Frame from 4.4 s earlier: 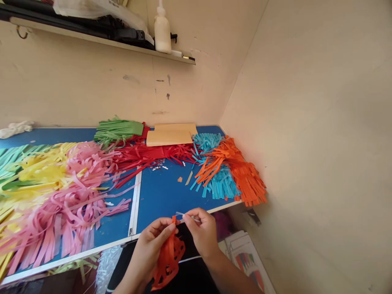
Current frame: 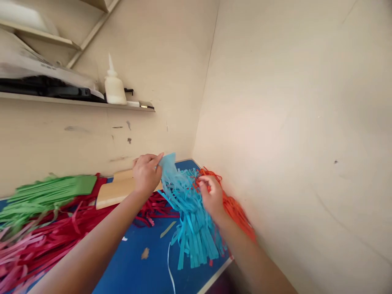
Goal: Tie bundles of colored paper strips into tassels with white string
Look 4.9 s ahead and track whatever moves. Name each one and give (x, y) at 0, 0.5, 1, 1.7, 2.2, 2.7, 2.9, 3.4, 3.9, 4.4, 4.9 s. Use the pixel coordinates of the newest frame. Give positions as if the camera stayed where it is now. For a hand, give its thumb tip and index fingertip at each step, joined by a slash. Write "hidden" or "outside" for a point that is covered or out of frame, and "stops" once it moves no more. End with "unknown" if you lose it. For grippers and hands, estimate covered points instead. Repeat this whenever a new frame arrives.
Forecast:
light blue fringed paper tassel: (170, 167) (116, 216) outside outside outside outside outside outside outside (114, 293) (110, 288)
left hand: (156, 163)/(162, 154) (72, 251)/(87, 230) unknown
right hand: (200, 183)/(196, 179) (120, 220)/(114, 215) (160, 222)/(160, 212) outside (136, 286)/(141, 289) (136, 281)/(142, 274) (135, 282)/(134, 286) outside (132, 278)/(140, 280) (132, 274)/(140, 267) (123, 284)/(130, 287)

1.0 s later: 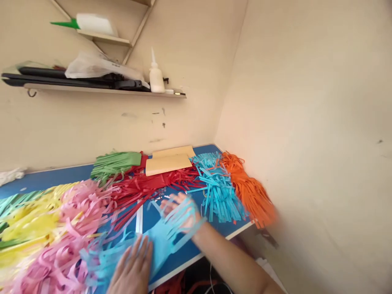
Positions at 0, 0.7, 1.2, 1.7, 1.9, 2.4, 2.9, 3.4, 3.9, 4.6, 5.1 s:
light blue fringed paper tassel: (156, 241) (161, 237) (166, 234) (167, 233) (166, 230) (166, 228) (165, 227) (167, 225) (165, 221) (168, 226) (168, 225)
right hand: (197, 184)/(196, 178) (185, 232)/(179, 234) (179, 226)/(183, 228) (179, 223)/(183, 219) (180, 222)/(179, 224) (176, 231)/(176, 232) (176, 220)/(181, 223) (177, 217)/(181, 215) (172, 221)/(176, 225) (180, 218)/(182, 220) (180, 216)/(181, 215)

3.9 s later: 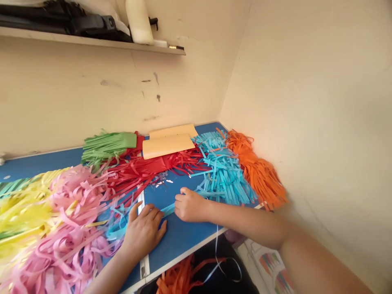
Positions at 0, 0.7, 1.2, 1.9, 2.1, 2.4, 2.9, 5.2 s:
light blue fringed paper tassel: (168, 210) (172, 213) (172, 212) (169, 213) (173, 211) (175, 212) (177, 209) (149, 246)
left hand: (165, 220)/(165, 218) (157, 225)/(160, 225) (159, 218)/(160, 219) (165, 216)/(166, 217) (158, 223)/(163, 219) (160, 226)/(160, 224) (161, 218)/(167, 214) (136, 226)/(142, 232)
right hand: (177, 209)/(181, 212) (185, 205)/(187, 206) (184, 203)/(186, 202) (172, 211)/(175, 211) (182, 205)/(183, 207) (187, 206)/(190, 204) (187, 201)/(186, 201) (162, 185)/(159, 185)

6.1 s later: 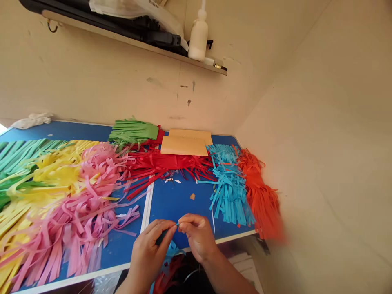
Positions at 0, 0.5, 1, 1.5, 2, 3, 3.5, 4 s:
white string: (213, 220) (213, 220) (213, 220) (213, 220) (213, 220) (202, 218) (187, 232) (187, 232)
light blue fringed paper tassel: (171, 243) (168, 237) (175, 242) (168, 238) (175, 228) (173, 256) (171, 271) (171, 271)
left hand: (176, 225)/(177, 227) (174, 232)/(178, 232) (178, 234)/(178, 230) (181, 233)/(180, 228) (178, 234)/(183, 234) (183, 228)/(179, 226) (182, 232)/(177, 229) (182, 233)/(177, 232)
right hand: (178, 226)/(180, 223) (177, 230)/(178, 228) (182, 227)/(183, 223) (182, 228)/(181, 231) (186, 229)/(182, 232) (204, 219)/(203, 224) (191, 231)/(192, 236) (191, 229)/(193, 235)

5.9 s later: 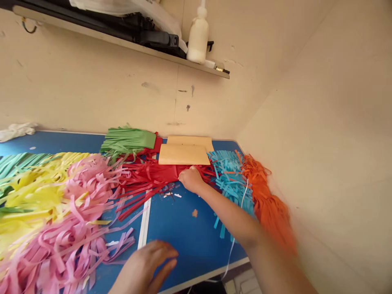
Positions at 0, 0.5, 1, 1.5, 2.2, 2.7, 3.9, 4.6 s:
red fringed paper sheets: (164, 174) (174, 172) (171, 169) (174, 167) (171, 170) stops
right hand: (180, 177)/(180, 180) (185, 177)/(180, 176) (175, 170)/(173, 165) (177, 175)/(177, 175) (176, 164)/(179, 168) (172, 161)/(179, 163) (174, 170)/(173, 166) (177, 169)/(180, 171)

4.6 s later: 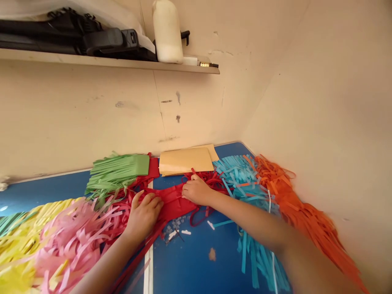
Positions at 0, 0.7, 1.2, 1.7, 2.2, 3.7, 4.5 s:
red fringed paper sheets: (171, 202) (173, 203) (175, 202) (174, 200) (174, 201) (176, 201) (179, 202)
left hand: (158, 204)/(164, 205) (161, 195)/(158, 200) (168, 197)/(167, 199) (161, 204)/(167, 203) (161, 201)/(161, 204) (162, 205)/(165, 205) (175, 199)/(177, 201)
right hand: (182, 196)/(185, 195) (180, 187)/(184, 188) (180, 191)/(182, 190) (182, 194)/(182, 196) (185, 192)/(189, 192) (187, 194)/(188, 196) (180, 194)/(183, 197)

